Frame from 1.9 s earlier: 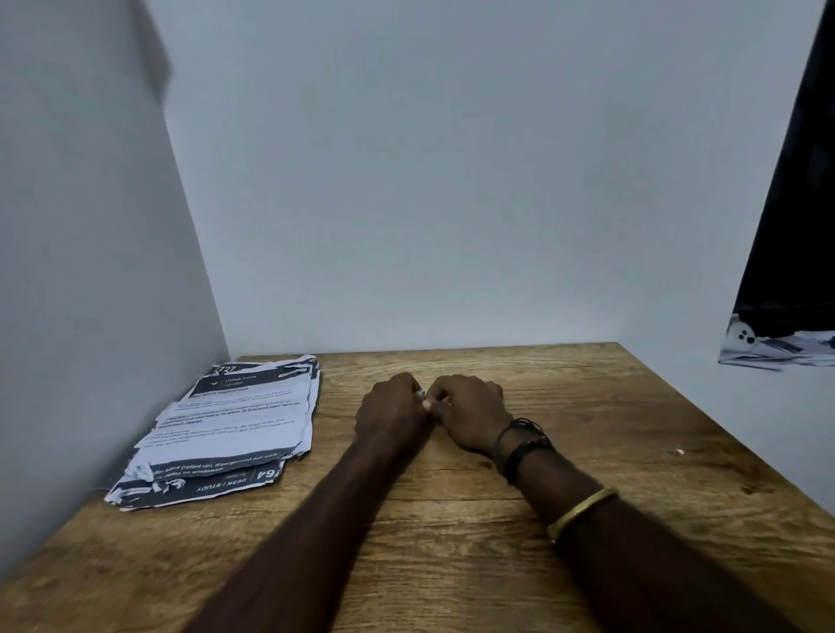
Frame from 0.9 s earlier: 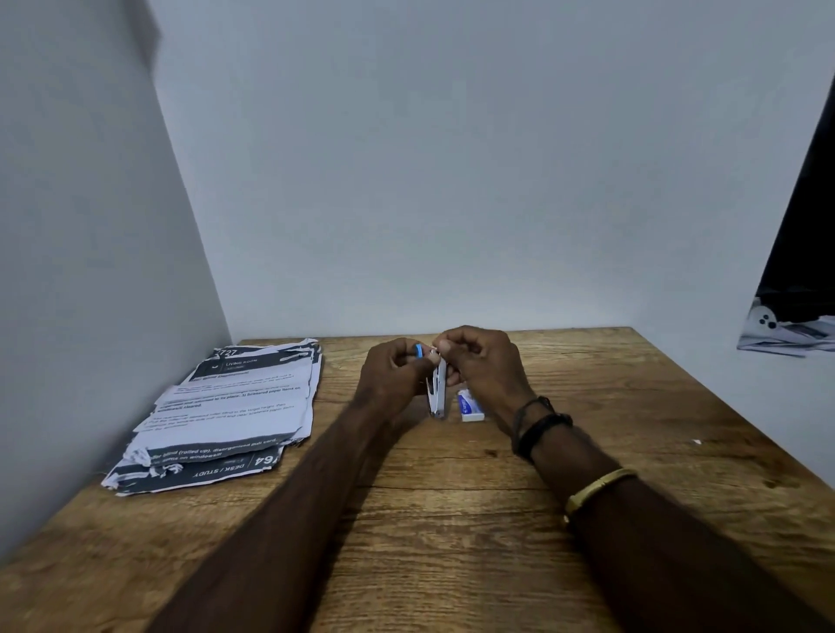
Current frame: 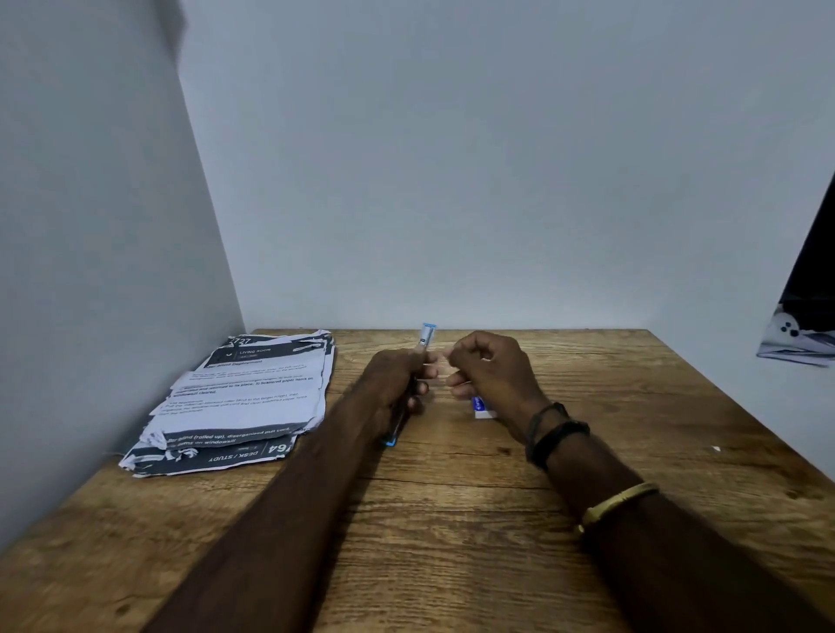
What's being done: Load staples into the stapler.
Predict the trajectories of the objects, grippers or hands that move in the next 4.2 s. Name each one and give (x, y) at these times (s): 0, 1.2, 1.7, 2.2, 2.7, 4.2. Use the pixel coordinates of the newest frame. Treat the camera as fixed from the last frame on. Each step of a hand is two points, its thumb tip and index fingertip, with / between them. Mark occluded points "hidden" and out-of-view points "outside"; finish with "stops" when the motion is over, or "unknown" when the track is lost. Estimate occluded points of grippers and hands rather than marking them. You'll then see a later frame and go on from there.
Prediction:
silver stapler with blue tips: (411, 385) (445, 378) (457, 366) (451, 361) (453, 356) (432, 390)
left hand: (425, 352)/(438, 361) (438, 353)/(450, 378) (451, 372)/(439, 376) (450, 373)/(436, 372) (452, 364)/(444, 363) (427, 395)/(417, 387)
right hand: (448, 350)/(450, 359) (477, 346)/(476, 345) (480, 343)/(480, 345) (475, 358)/(464, 351) (482, 356)/(462, 336) (450, 400)/(466, 405)

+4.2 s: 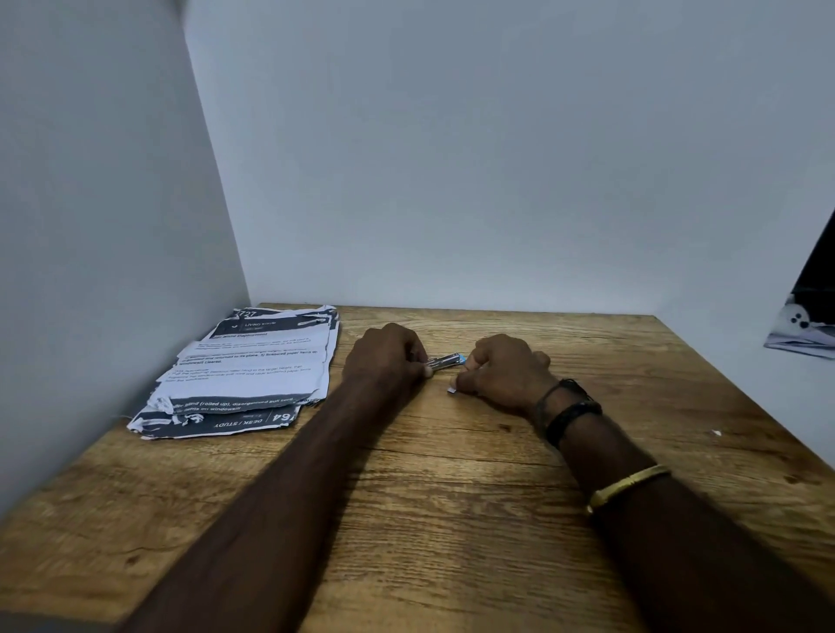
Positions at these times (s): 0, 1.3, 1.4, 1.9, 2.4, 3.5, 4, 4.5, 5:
silver stapler with blue tips: (437, 364) (413, 371) stops
small blue and white staple box: hidden (460, 332) (455, 331) (437, 331) (429, 328) (433, 331) (422, 328) stops
short strip of staples: hidden hidden hidden hidden hidden (461, 348) (473, 382) stops
left hand: (431, 372)/(420, 364) (464, 336)/(439, 335) (454, 334)/(438, 334) (414, 326)/(417, 334) (434, 323)/(410, 329) (440, 325)/(420, 329) (423, 319)/(395, 325) stops
right hand: (453, 378)/(469, 383) (467, 321)/(476, 327) (467, 321)/(471, 326) (459, 334)/(455, 325) (464, 334)/(453, 331) (462, 323)/(458, 334) (474, 372)/(488, 382) (459, 365)/(461, 370) (448, 375)/(462, 379)

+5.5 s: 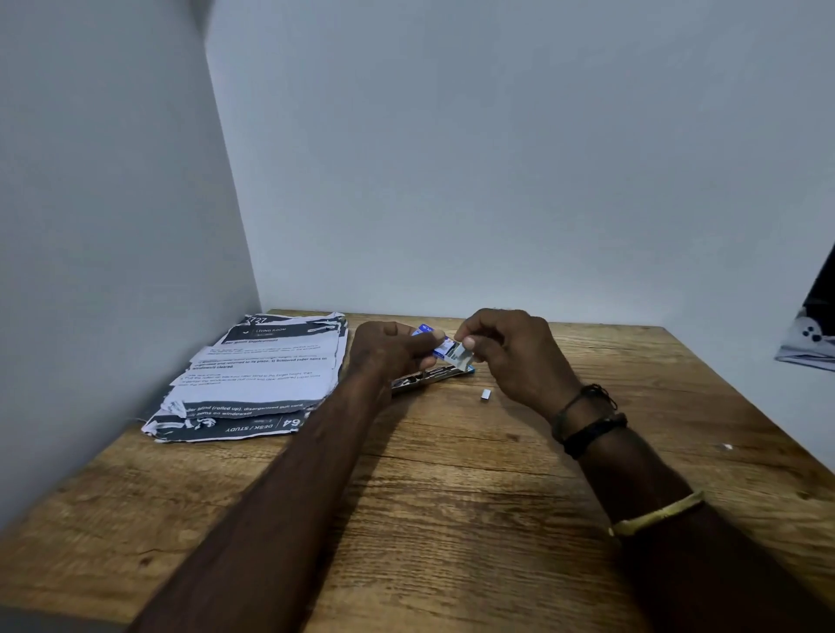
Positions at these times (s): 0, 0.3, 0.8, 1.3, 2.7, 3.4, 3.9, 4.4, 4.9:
silver stapler with blue tips: (420, 378) (420, 378) (420, 378) (420, 378) (420, 378) (420, 378) (420, 378) (439, 375) (448, 380)
small blue and white staple box: (441, 343) (445, 345) (441, 343) (443, 339) (446, 334) (478, 381) (486, 406) stops
short strip of staples: (485, 394) (485, 394) (485, 394) (485, 394) (485, 394) (491, 380) (494, 371) (474, 372) (458, 374)
left hand: (445, 339)/(425, 339) (451, 341)/(431, 342) (442, 336)/(424, 341) (440, 332)/(426, 339) (471, 341)/(453, 339) (494, 399)/(475, 381) (494, 416)/(475, 381) (444, 391)/(426, 377) (449, 384)/(448, 369)
right hand: (472, 340)/(461, 343) (473, 341)/(468, 346) (463, 342)/(452, 340) (475, 347)/(465, 319) (480, 334)/(486, 342) (513, 369)/(504, 375) (498, 373)/(489, 367) (476, 369)/(471, 367) (468, 369)/(458, 366)

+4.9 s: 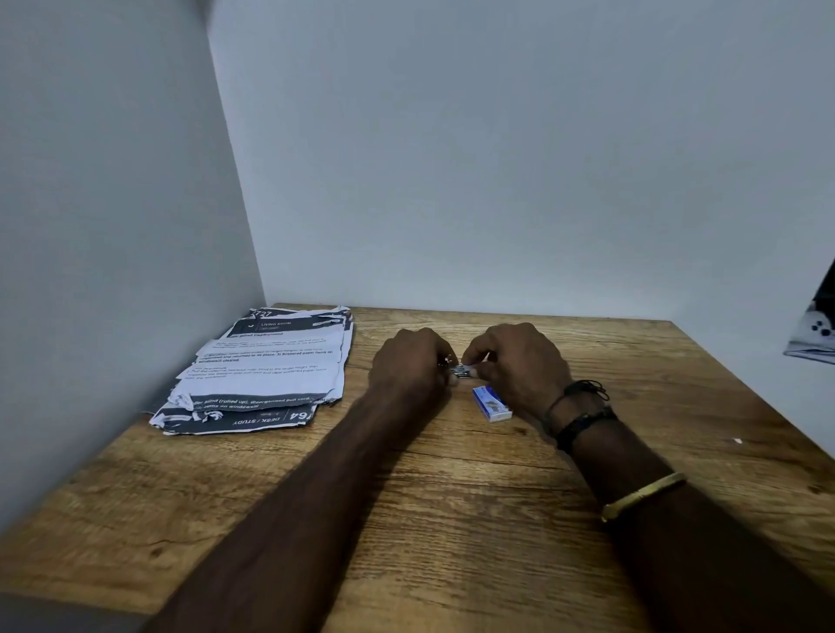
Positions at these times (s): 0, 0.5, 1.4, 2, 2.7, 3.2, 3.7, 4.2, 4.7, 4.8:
silver stapler with blue tips: (454, 373) (454, 372) (453, 369) (464, 377) (461, 377) (468, 373) (421, 377) (430, 370) (445, 340) (448, 340)
left hand: (454, 378)/(454, 362) (456, 377)/(457, 361) (449, 377)/(444, 361) (461, 379)/(453, 368) (451, 371)/(458, 362) (457, 373)/(457, 370) (422, 338)/(425, 351) (422, 338)/(424, 343) (452, 348)/(453, 348) (452, 345)/(462, 346)
right hand: (473, 363)/(464, 360) (478, 365)/(468, 365) (489, 371)/(486, 368) (499, 367)/(481, 370) (498, 369)/(480, 372) (486, 368)/(475, 368) (467, 377)/(451, 349) (445, 398)/(428, 377) (452, 342)/(450, 344) (457, 341)/(462, 326)

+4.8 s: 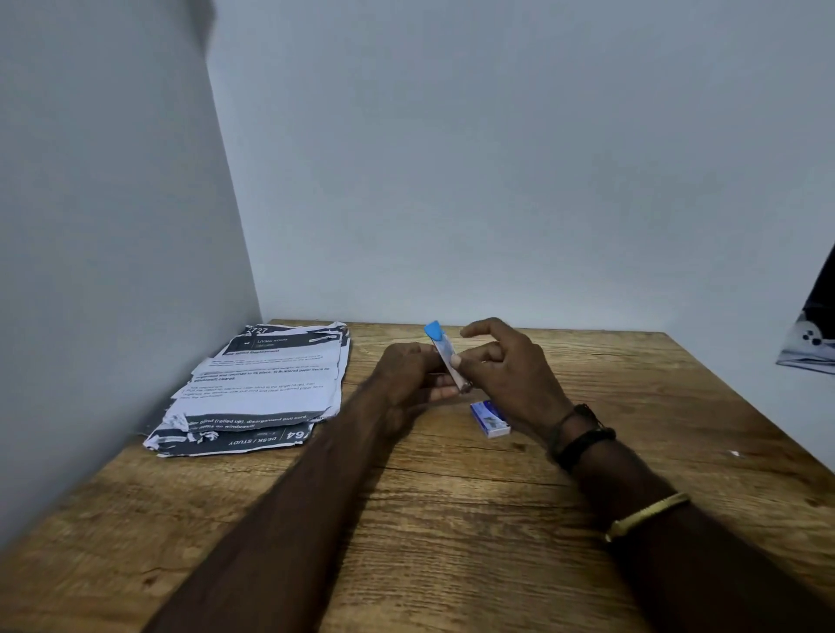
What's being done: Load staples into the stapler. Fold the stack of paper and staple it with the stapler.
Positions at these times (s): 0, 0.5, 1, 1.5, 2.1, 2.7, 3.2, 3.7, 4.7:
silver stapler with blue tips: (447, 356) (454, 365) (455, 357) (445, 386) (447, 394) (448, 402) stops
thin stack of printed sheets: (260, 382) (260, 382) (260, 382) (260, 382) (260, 382) (260, 382) (244, 384) (249, 357) (449, 347)
left hand: (451, 360)/(461, 362) (452, 338)/(462, 361) (441, 346)/(453, 354) (441, 369)/(444, 374) (358, 332)/(362, 333) (303, 350)/(315, 334) (300, 342)/(306, 330) (293, 311)/(303, 298) (439, 326)/(448, 321)
right hand: (456, 357)/(461, 342) (459, 364)/(471, 340) (453, 369)/(463, 345) (440, 393)/(448, 380) (366, 337)/(362, 348) (328, 343)/(327, 343) (318, 355)/(314, 344) (317, 348)/(315, 331) (507, 352)/(510, 330)

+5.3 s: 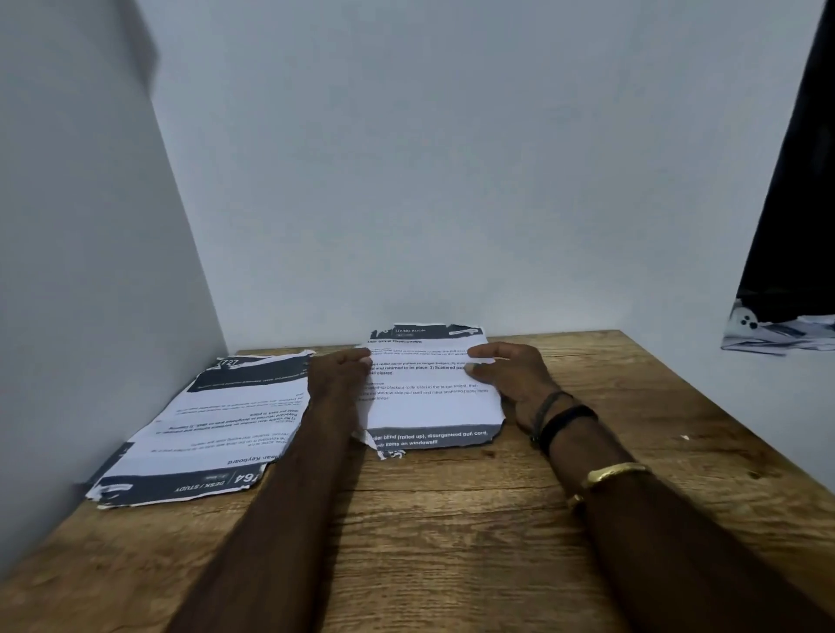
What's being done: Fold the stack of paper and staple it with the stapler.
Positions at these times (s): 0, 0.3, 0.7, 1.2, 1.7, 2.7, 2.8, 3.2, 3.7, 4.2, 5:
silver stapler with blue tips: (419, 418) (419, 418) (419, 418) (419, 418) (406, 412) (438, 329) (434, 326) (417, 328) (419, 325) stops
thin stack of printed sheets: (428, 388) (435, 386) (434, 359) (418, 342) (414, 367) (433, 395) (434, 395) (430, 396) (432, 397) (432, 398) (424, 387)
left hand: (375, 369)/(373, 358) (384, 357)/(388, 350) (366, 328)/(371, 325) (368, 355)/(365, 339) (378, 376)/(373, 349) (386, 359)/(372, 347) (389, 356)/(376, 344) (387, 354)/(382, 347) (393, 351)/(386, 344) (395, 350)/(389, 344) (383, 359)/(382, 346)
right hand: (463, 376)/(467, 359) (474, 356)/(475, 355) (483, 311)/(484, 314) (474, 337)/(472, 348) (398, 423)/(456, 423) (434, 320)/(433, 322) (421, 327)/(423, 320) (406, 335)/(408, 319) (407, 332)/(408, 324) (410, 329)/(413, 324) (408, 324)/(416, 318)

